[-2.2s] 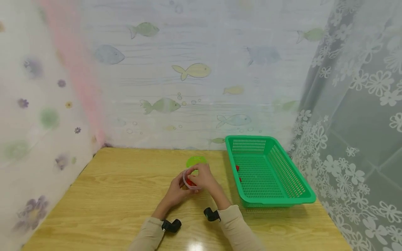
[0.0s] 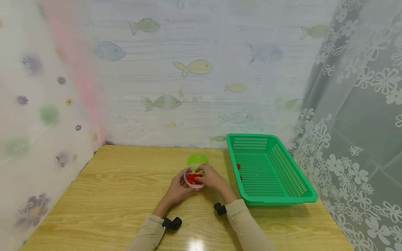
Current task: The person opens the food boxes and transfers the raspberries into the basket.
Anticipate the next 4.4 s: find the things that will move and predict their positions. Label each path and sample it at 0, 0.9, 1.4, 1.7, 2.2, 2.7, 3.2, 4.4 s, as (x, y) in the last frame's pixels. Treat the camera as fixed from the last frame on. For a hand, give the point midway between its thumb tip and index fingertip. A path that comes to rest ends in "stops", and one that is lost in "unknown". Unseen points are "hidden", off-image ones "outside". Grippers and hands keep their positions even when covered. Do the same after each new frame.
red raspberry: hidden hidden hidden hidden hidden hidden (197, 160) (210, 123)
right hand: (193, 176) (193, 180) (193, 178) (193, 178) (193, 176) (194, 172) (195, 161) (208, 124)

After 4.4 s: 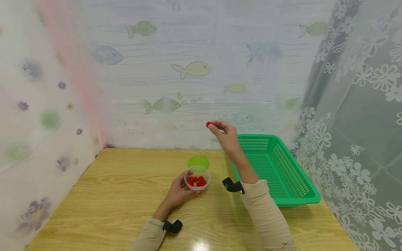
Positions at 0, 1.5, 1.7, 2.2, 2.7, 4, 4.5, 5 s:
red raspberry: (209, 124) (248, 124) (249, 126) (249, 131) (234, 153) stops
right hand: (207, 126) (247, 124) (247, 127) (247, 132) (241, 132) (193, 177) (194, 179) (196, 178)

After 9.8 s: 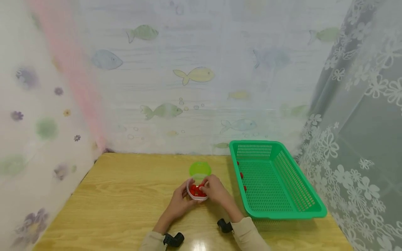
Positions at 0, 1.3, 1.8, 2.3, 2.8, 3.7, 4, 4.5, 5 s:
red raspberry: hidden (199, 174) (207, 164) (231, 147) (245, 147) (266, 195) stops
right hand: (200, 188) (197, 174) (205, 164) (229, 148) (244, 148) (252, 151) (243, 144) (210, 162) (199, 180)

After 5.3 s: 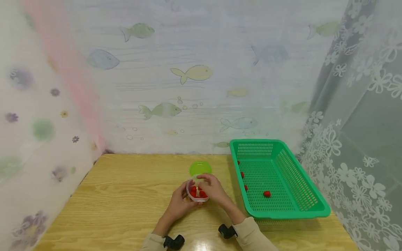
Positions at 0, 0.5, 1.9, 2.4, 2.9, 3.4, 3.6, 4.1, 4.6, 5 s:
right hand: (195, 181) (194, 188) (194, 191) (191, 191) (191, 192) (192, 193) (192, 192) (192, 190) (193, 184) (196, 182)

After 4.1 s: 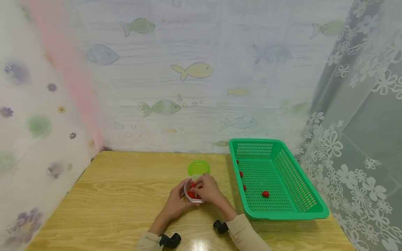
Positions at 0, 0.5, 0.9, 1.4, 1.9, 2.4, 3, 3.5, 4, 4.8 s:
red raspberry: (193, 185) (194, 182) (197, 180) (197, 177) (205, 179) (233, 174) (258, 157) (264, 153) (259, 174) (259, 174)
right hand: (190, 189) (192, 183) (194, 181) (196, 177) (202, 181) (229, 175) (251, 159) (258, 153) (259, 154) (246, 156)

